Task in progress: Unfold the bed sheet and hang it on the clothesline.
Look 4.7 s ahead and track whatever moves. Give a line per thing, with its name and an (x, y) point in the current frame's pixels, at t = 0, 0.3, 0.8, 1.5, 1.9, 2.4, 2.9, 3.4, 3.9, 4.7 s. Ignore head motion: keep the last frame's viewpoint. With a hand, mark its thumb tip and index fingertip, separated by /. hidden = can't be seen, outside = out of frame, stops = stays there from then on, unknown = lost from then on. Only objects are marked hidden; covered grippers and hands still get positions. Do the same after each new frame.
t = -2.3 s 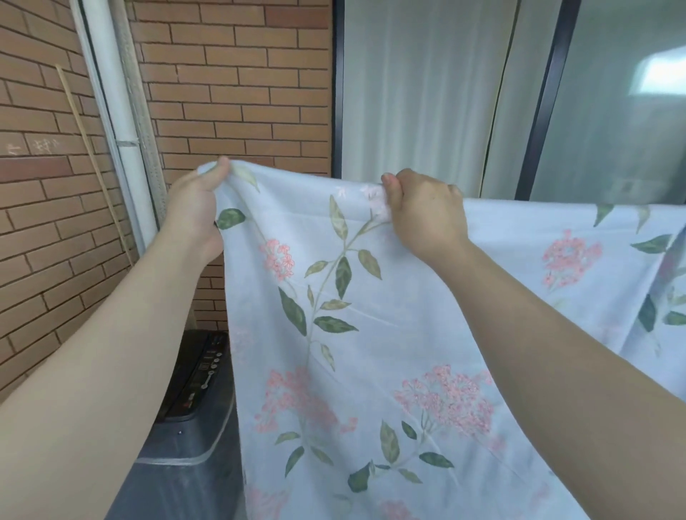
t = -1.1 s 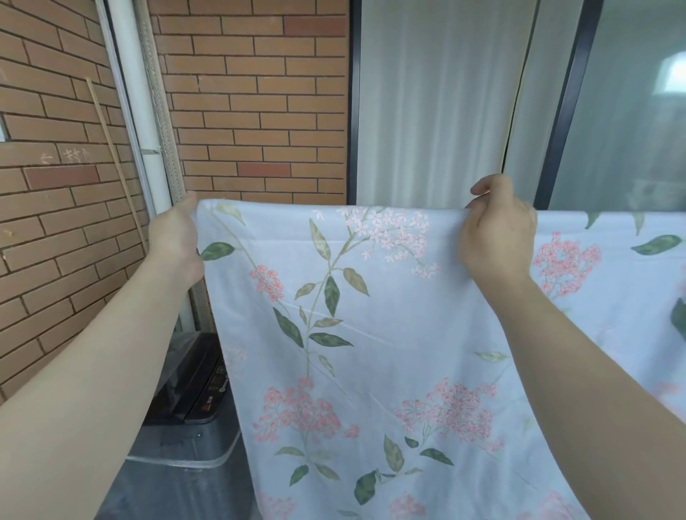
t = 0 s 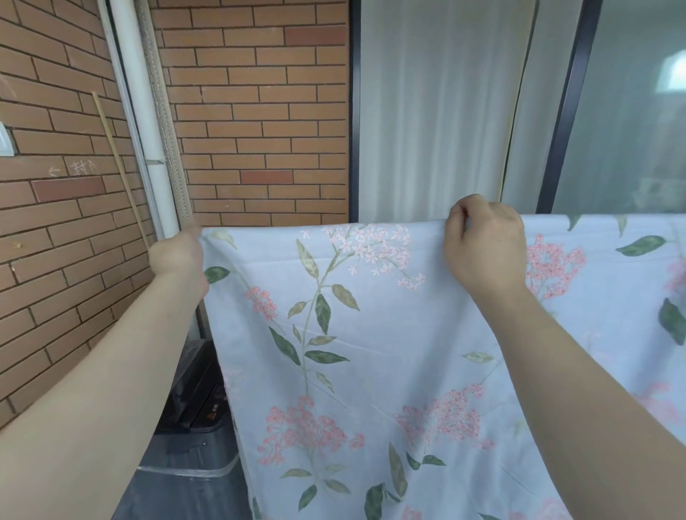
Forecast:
pale blue floral bed sheet: (418, 370) (478, 376) (641, 381) outside outside outside outside outside outside outside
left hand: (190, 227)/(166, 240) (251, 251)/(235, 244) (605, 211)/(576, 223) outside/(682, 235) outside outside outside outside outside outside
right hand: (466, 210)/(462, 218) (473, 210)/(465, 216) (664, 212)/(646, 209) outside outside outside outside outside outside outside

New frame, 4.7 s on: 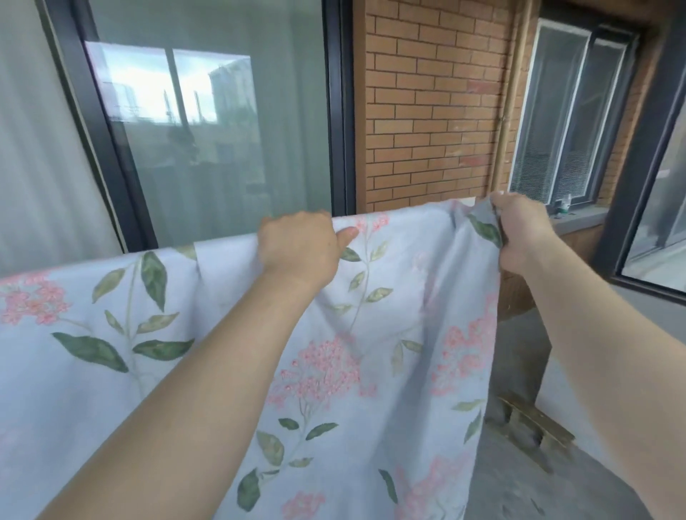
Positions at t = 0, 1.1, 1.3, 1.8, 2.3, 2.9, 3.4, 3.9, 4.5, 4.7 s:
pale blue floral bed sheet: (311, 370) (393, 339) (403, 342) (431, 324) (485, 299) (481, 285) (454, 298) (448, 286) (484, 276) (489, 277)
left hand: (354, 221)/(319, 234) (389, 198)/(378, 214) (423, 200)/(399, 210) (460, 198)/(448, 205) (477, 196)/(469, 209) (463, 190)/(472, 201) (475, 239)/(466, 224) (469, 230)/(469, 223) (511, 206)/(504, 198) (508, 203)/(513, 215)
right hand: (490, 192)/(478, 200) (496, 191)/(484, 196) (507, 197)/(483, 189) (489, 226)/(501, 208) (459, 223)/(458, 215) (431, 266)/(451, 261) (388, 266)/(377, 271) (388, 258)/(385, 262) (454, 284)/(446, 290) (458, 285)/(448, 285)

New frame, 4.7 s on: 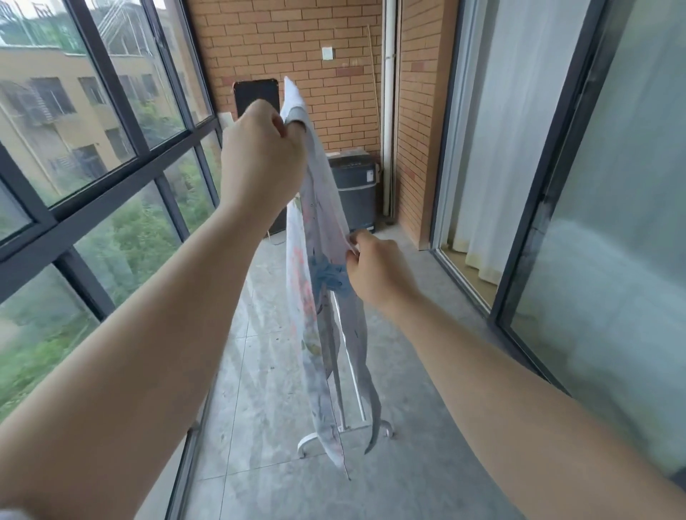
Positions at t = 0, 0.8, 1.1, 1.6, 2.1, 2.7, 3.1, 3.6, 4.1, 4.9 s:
pale blue floral bed sheet: (319, 247) (336, 248) (337, 235) (322, 284) (311, 345) (318, 360) (315, 377) (317, 378) (323, 326) (194, 246)
left hand: (281, 115)/(280, 140) (310, 224)/(299, 233) (334, 349)/(327, 352) (339, 419)/(331, 429) (334, 421)/(312, 420) (333, 411)/(325, 409) (337, 470)/(342, 471) (341, 480)/(347, 479) (363, 446)/(362, 453) (448, 249)/(453, 246)
right hand: (349, 248)/(349, 237) (350, 309)/(373, 286) (402, 347)/(410, 335) (393, 402)/(406, 387) (355, 408)/(377, 399) (381, 435)/(379, 427) (367, 445)/(364, 444) (362, 477)/(352, 475) (381, 415)/(374, 416) (496, 218)/(488, 229)

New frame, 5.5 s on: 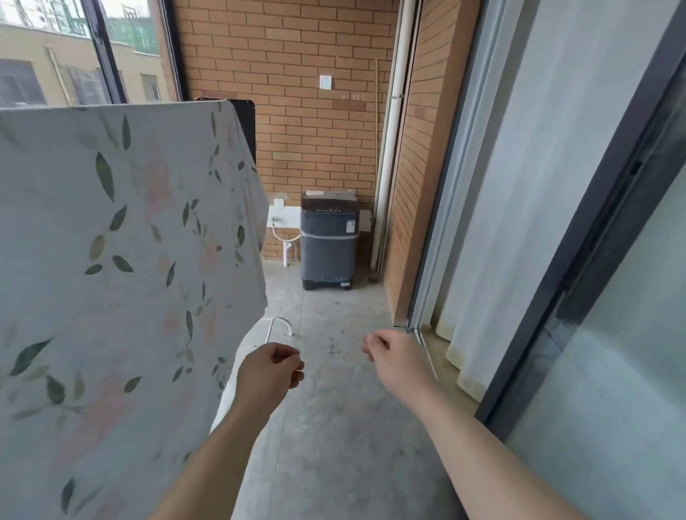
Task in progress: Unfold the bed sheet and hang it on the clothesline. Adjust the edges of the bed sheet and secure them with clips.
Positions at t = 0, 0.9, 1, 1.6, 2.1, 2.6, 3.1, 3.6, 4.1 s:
pale blue floral bed sheet: (129, 279) (129, 279) (129, 279) (129, 279) (129, 279) (129, 279) (231, 164) (260, 146) (265, 139)
left hand: (291, 364)/(296, 359) (345, 240)/(348, 238) (342, 231)/(345, 229) (322, 197)/(324, 196) (299, 184)/(300, 182) (270, 171)/(271, 170) (253, 172)/(247, 176) (259, 144)/(255, 144) (260, 134)/(257, 129)
right hand: (370, 334)/(361, 345) (381, 218)/(375, 222) (376, 211)/(370, 216) (351, 181)/(348, 185) (315, 172)/(314, 177) (279, 167)/(278, 171) (256, 174)/(255, 183) (255, 131)/(248, 133) (266, 124)/(262, 123)

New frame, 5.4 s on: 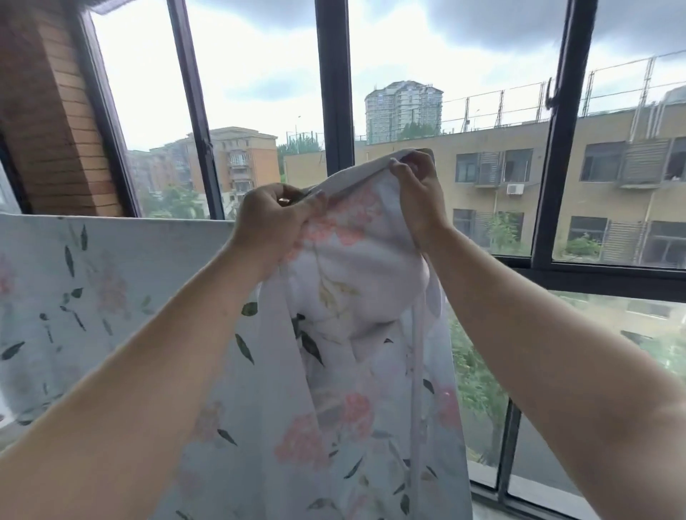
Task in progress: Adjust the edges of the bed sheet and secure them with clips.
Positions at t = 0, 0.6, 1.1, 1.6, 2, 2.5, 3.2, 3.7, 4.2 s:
pale blue floral bed sheet: (289, 359) (272, 333) (288, 336) (279, 334) (264, 341) (265, 351) (288, 346) (275, 322) (269, 350)
left hand: (325, 194)/(311, 203) (292, 223)/(280, 243) (275, 221)/(270, 223) (255, 218)/(267, 225) (234, 238)/(239, 249) (245, 232)/(233, 249) (283, 242)/(275, 256) (416, 306)/(394, 316) (409, 313)/(397, 326)
right hand: (388, 162)/(393, 160) (303, 191)/(294, 180) unknown

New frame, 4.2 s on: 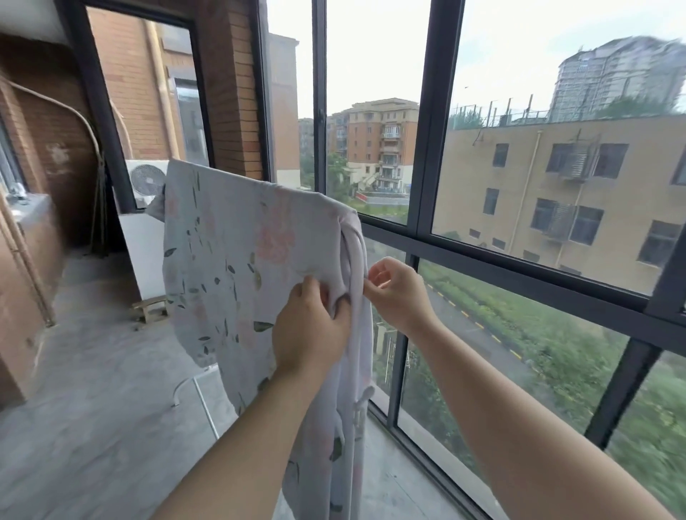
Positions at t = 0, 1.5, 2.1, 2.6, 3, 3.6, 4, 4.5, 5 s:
pale blue floral bed sheet: (263, 295) (313, 337) (292, 284) (295, 313) (288, 314) (290, 315) (288, 307) (290, 318) (290, 318)
left hand: (345, 295)/(325, 302) (328, 225)/(335, 184) (322, 302)/(329, 328) (270, 359)/(266, 360) (262, 401)/(268, 400) (248, 440)/(249, 440) (297, 446)/(303, 459) outside outside
right hand: (359, 278)/(369, 282) (379, 234)/(385, 248) (364, 309)/(369, 324) (395, 320)/(398, 338) (388, 354)/(383, 365) (395, 385)/(398, 409) (385, 406)/(385, 426) (374, 504)/outside (254, 490)/(259, 493)

